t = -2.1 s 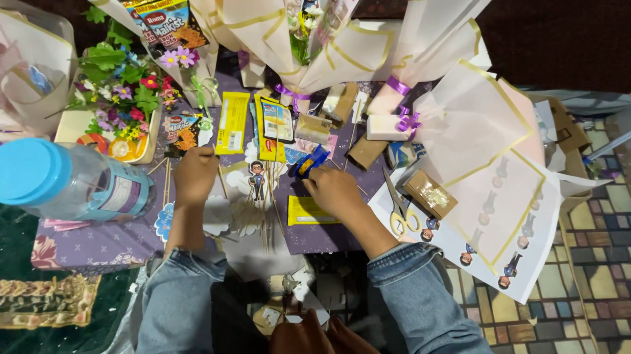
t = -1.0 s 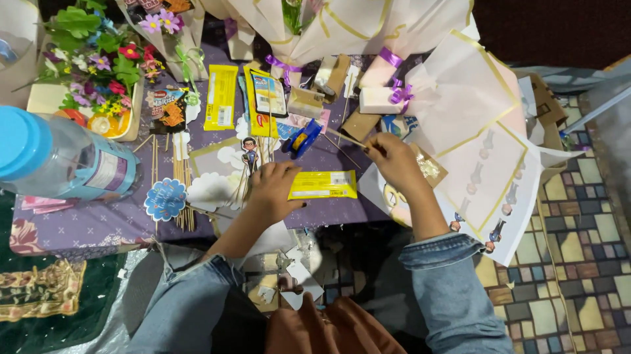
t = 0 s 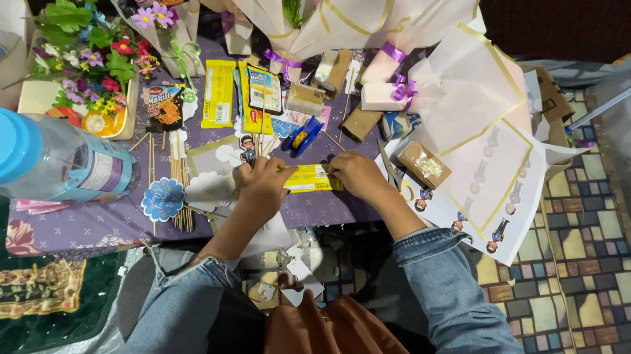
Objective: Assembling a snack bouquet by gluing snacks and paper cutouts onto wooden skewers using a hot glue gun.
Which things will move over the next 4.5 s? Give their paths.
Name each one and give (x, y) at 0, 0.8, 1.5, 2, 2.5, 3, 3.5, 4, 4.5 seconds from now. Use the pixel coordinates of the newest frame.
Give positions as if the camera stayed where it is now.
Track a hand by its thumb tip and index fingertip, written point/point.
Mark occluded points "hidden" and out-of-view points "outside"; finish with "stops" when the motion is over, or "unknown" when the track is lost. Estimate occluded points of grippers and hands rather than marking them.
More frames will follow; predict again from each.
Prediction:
left hand: (283, 191)/(292, 171) (297, 156)/(290, 125) (287, 148)/(296, 127) (298, 149)/(304, 128) stops
right hand: (335, 175)/(332, 171) (344, 169)/(332, 160) (332, 132)/(326, 129) (313, 141)/(312, 138) (314, 140)/(317, 141) (329, 141)/(333, 143) stops

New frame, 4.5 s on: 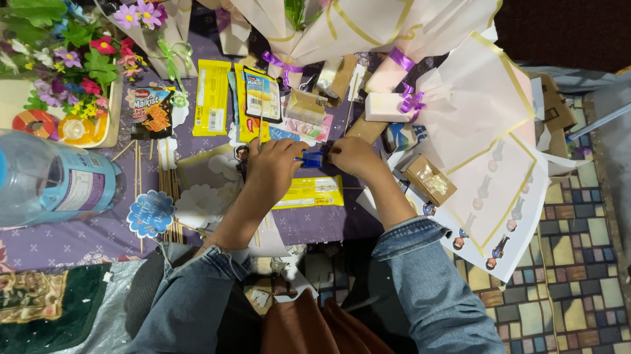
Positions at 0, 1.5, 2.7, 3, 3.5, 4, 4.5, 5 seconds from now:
left hand: (299, 164)/(304, 146) (301, 163)/(305, 145) (272, 212)/(285, 194) (275, 213)/(287, 192) (281, 217)/(291, 198) (296, 229)/(298, 199) (301, 228)/(298, 200) (305, 229)/(300, 201)
right hand: (329, 157)/(332, 156) (331, 155)/(329, 152) (346, 196)/(339, 174) (346, 196)/(337, 174) (344, 195)/(336, 177) (345, 195)/(336, 177) (344, 195)/(336, 175) (335, 195)/(331, 196)

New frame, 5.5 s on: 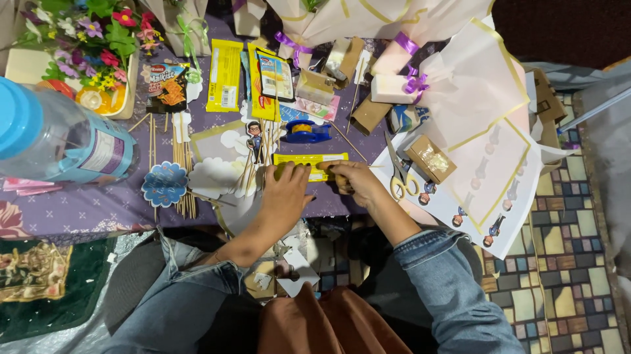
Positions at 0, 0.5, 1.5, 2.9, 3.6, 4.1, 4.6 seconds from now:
right hand: (331, 168)/(323, 164) (329, 169)/(321, 162) (327, 168)/(323, 166) (327, 171)/(319, 162) (328, 170)/(322, 162) (330, 168)/(327, 152) (330, 185)/(324, 170)

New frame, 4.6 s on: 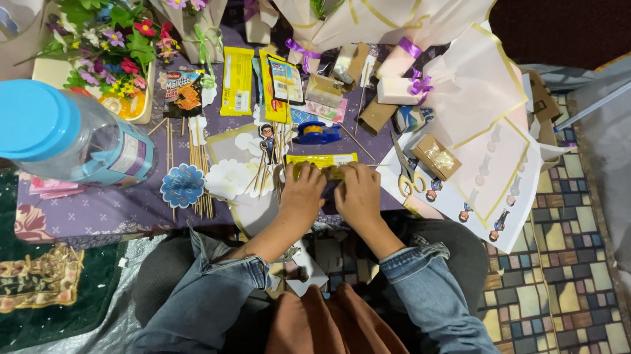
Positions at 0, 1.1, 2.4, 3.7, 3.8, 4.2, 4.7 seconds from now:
left hand: (324, 200)/(322, 178) (325, 201)/(323, 178) (325, 200)/(317, 181) (314, 134)/(321, 115) stops
right hand: (344, 182)/(339, 167) (335, 174)/(325, 160) (332, 160)/(331, 161) (342, 123)/(334, 120) (338, 124)/(334, 123) (329, 130)/(332, 129) (337, 127)/(339, 128)

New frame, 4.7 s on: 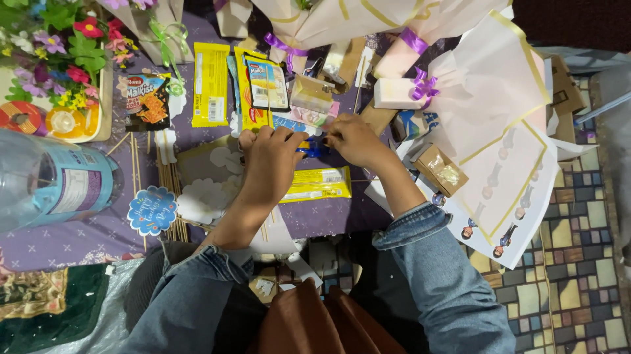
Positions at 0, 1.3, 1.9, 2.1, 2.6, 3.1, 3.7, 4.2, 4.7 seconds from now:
strip of clear tape: hidden hidden hidden hidden hidden (333, 165) (334, 186) (330, 181) (329, 180)
left hand: (298, 152)/(305, 136) (298, 153)/(304, 137) (297, 152)/(303, 136) (298, 152)/(304, 136) (299, 153)/(304, 137) (324, 179)/(320, 167) (325, 202)/(325, 197) (321, 191)/(322, 184) (313, 194)/(316, 191)
right hand: (327, 138)/(330, 138) (344, 139)/(339, 137) (343, 142)/(340, 138) (343, 144)/(339, 139) (345, 147)/(341, 142) (343, 168)/(342, 168) (347, 177)/(339, 184) (353, 186)/(339, 174) (341, 174)/(341, 172)

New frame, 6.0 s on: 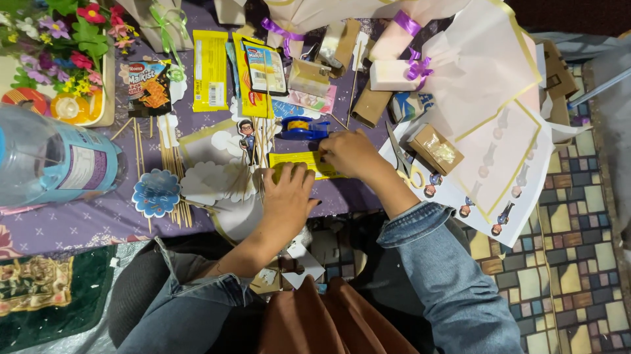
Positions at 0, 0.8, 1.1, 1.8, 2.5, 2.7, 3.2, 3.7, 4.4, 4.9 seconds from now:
left hand: (314, 200)/(312, 175) (321, 202)/(317, 178) (322, 204)/(317, 177) (322, 204)/(318, 176) (324, 191)/(317, 178) (308, 154)/(306, 123) (297, 132)/(306, 112) (297, 129)/(306, 115) (299, 129)/(307, 114) (303, 129)/(308, 115)
right hand: (327, 157)/(321, 153) (328, 158)/(321, 150) (332, 156)/(326, 149) (333, 160)/(332, 144) (332, 140)/(335, 137) (344, 122)/(335, 107) (332, 122)/(321, 116) (316, 125)/(319, 126) (341, 123)/(342, 126) (338, 124)/(339, 122)

